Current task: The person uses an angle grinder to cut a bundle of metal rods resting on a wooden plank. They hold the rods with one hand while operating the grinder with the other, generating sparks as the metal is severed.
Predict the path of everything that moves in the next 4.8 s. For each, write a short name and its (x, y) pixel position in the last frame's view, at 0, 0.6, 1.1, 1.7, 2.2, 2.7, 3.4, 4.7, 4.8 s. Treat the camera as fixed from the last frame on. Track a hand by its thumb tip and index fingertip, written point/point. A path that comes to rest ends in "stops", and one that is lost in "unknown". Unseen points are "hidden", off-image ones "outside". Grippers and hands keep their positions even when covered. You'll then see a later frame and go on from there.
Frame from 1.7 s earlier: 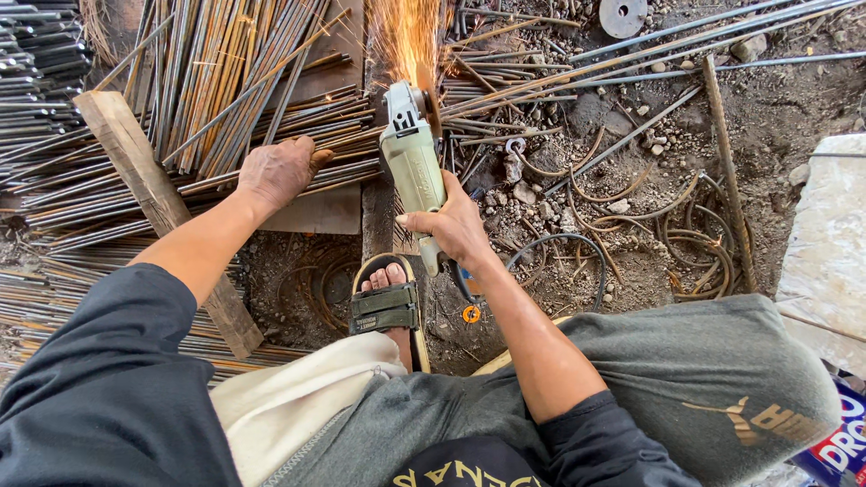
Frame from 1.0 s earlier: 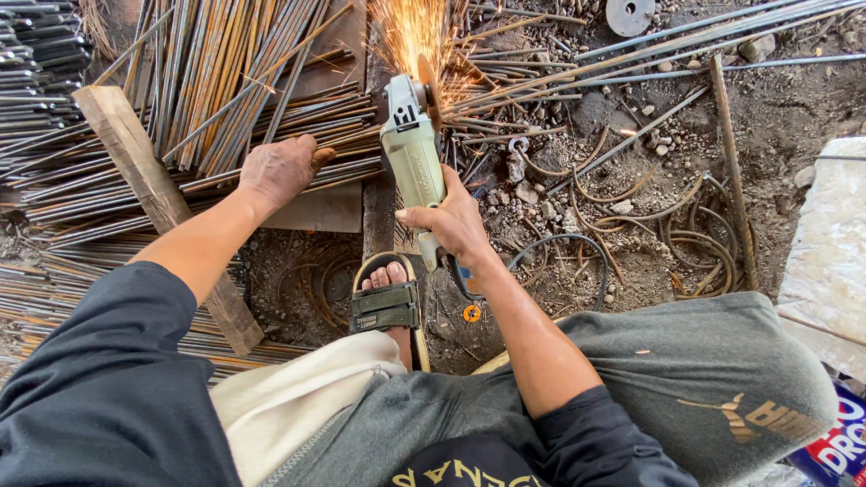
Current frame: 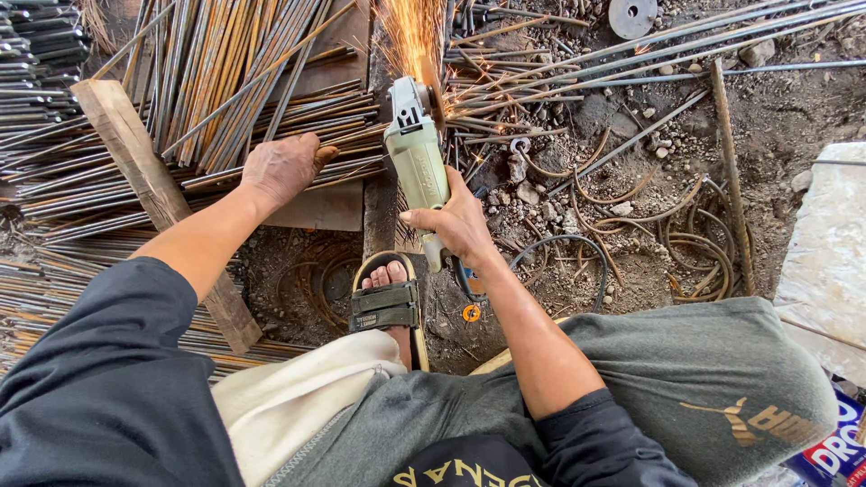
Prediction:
pale green angle grinder: (418, 158) (420, 169) (417, 164) (435, 185) (453, 169) (661, 137) (858, 201) (842, 187) (829, 186)
bundle of rusty steel rods: (341, 142) (342, 144) (340, 149) (268, 129) (229, 70) (231, 78) stops
bundle of long steel rods: hidden hidden hidden (591, 63) (591, 63) (591, 63) (633, 51) (649, 44) (644, 45)
left hand: (334, 152)/(307, 155) (333, 152)/(306, 156) (336, 156)/(309, 160) (289, 123)/(271, 141) (233, 69)/(237, 64) outside/(334, 6) (571, 70)/(571, 48) (556, 83)/(545, 73) (545, 73)/(542, 74)
right hand: (394, 216)/(434, 165) (401, 225)/(439, 172) (394, 220)/(437, 169) (405, 237)/(449, 185) (427, 221)/(455, 184) (610, 242)/(641, 175) (849, 248)/(808, 203) (822, 232)/(779, 201) (811, 227)/(770, 201)

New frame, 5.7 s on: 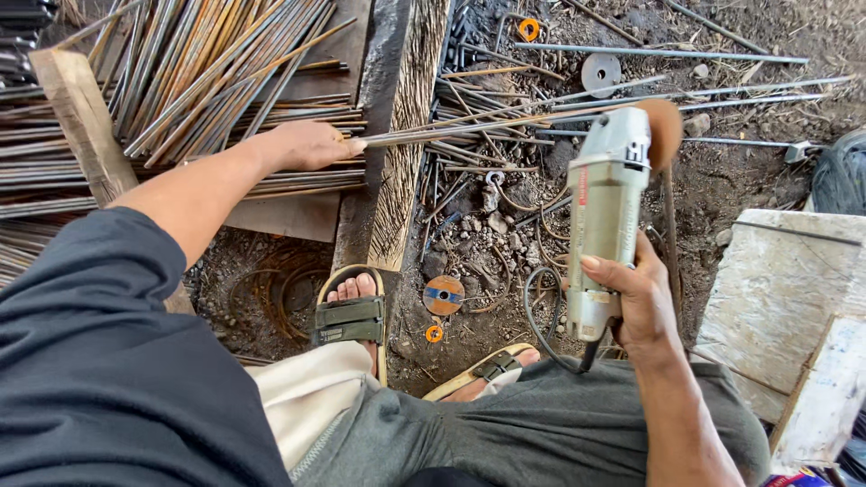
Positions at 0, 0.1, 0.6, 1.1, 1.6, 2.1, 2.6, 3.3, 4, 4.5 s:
pale green angle grinder: (606, 216) (581, 215) (528, 212) (543, 227) (443, 179) (411, 163) (413, 167) (421, 173) (628, 197) (677, 211)
bundle of long steel rods: (453, 129) (431, 132) (400, 118) (393, 123) (426, 129) (442, 127) (440, 126) (383, 132) (367, 49) outside
left hand: (362, 149)/(333, 163) (363, 144)/(333, 157) (365, 126)/(346, 134) (362, 123)/(339, 140) (338, 133)/(318, 148) (334, 124)/(308, 146) (337, 126)/(311, 145) (345, 146)/(318, 140) (347, 94)/(332, 92) (426, 14)/(434, 44)
right hand: (576, 259)/(597, 229) (548, 260)/(571, 225) (501, 265)/(523, 228) (524, 271)/(536, 238) (408, 231)/(451, 189) (392, 220)/(433, 175) (388, 218)/(428, 175) (386, 216)/(431, 176) (567, 277)/(604, 210) (595, 288)/(632, 228)

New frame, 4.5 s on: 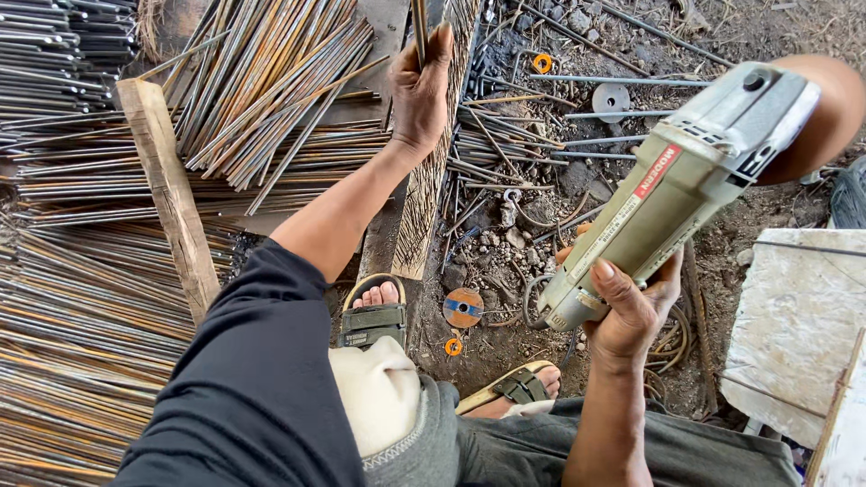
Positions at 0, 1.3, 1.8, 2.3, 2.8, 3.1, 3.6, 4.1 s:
pale green angle grinder: (670, 196) (440, 198) (443, 181) stops
bundle of long steel rods: (421, 27) (444, 163) (443, 165) (446, 163) (446, 164) (450, 161) stops
left hand: (446, 43)/(453, 69) (348, 179)/(340, 172) stops
right hand: (599, 268)/(632, 218) (418, 251)/(457, 206) (419, 225)/(461, 194) (415, 222)/(453, 193) stops

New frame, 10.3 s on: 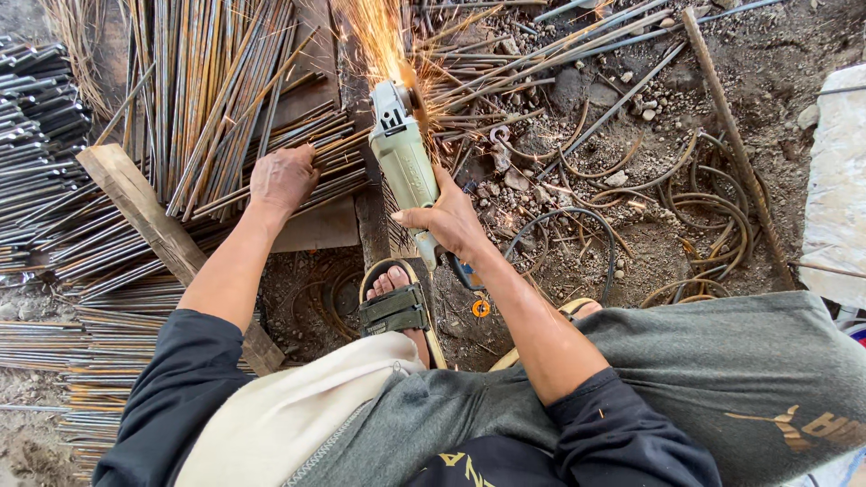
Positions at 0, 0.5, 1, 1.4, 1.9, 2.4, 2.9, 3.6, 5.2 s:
pale green angle grinder: (405, 160) (402, 159) (399, 161) (400, 161) (398, 161) (419, 179) (620, 128) outside outside
bundle of long steel rods: (425, 114) (428, 104) (422, 110) (424, 107) (422, 106) (296, 168) (241, 107) hidden (236, 117)
left hand: (313, 170)/(306, 166) (313, 166)/(310, 165) (314, 169)/(308, 166) (315, 169)/(308, 164) (312, 169)/(308, 164) (321, 167)/(307, 176) (255, 91)/(245, 106) (424, 5)/(403, 18) (526, 64)/(532, 44)
right hand: (382, 217)/(418, 163) (379, 216)/(412, 164) (376, 220)/(408, 166) (380, 218)/(410, 168) (376, 220)/(413, 163) (395, 232)/(431, 175) (587, 239)/(612, 147) outside/(843, 149) (865, 211)/(798, 166)

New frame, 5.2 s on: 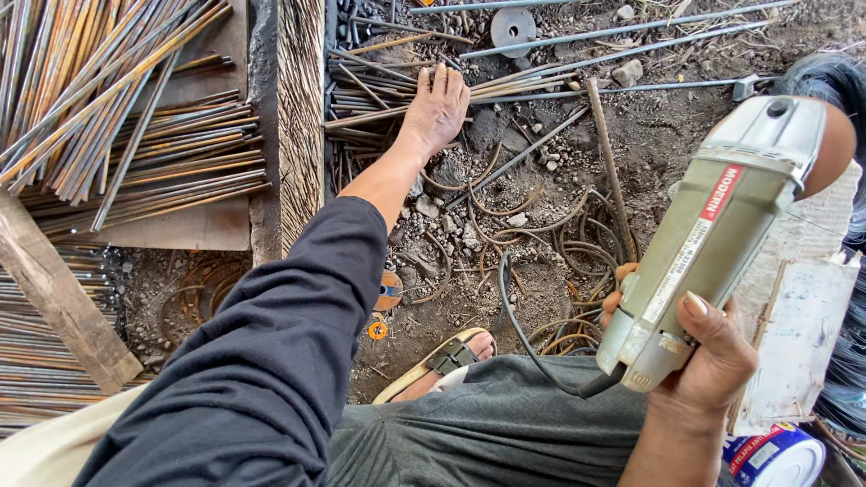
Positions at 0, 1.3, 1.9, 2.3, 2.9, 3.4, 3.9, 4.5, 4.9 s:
pale green angle grinder: (706, 237) (645, 243) (600, 206) (507, 230) (316, 196) (313, 198) (315, 198) (313, 194) (317, 208)
bundle of short steel rods: (453, 100) outside outside (186, 148) (254, 170) (279, 166) stops
left hand: (456, 101)/(464, 83) outside (283, 8)/(271, 47) (237, 147)/(203, 145) (247, 172)/(220, 181) (253, 173)/(220, 178) (252, 173)/(221, 176) (245, 175)/(222, 176) (245, 177)/(222, 179)
right hand: (690, 308)/(652, 254) (628, 310)/(606, 245) (574, 269)/(569, 224) (471, 292)/(500, 237) (288, 259)/(347, 197) (289, 257)/(345, 203) (290, 254)/(344, 202) (286, 249)/(339, 198) (288, 263)/(346, 211)

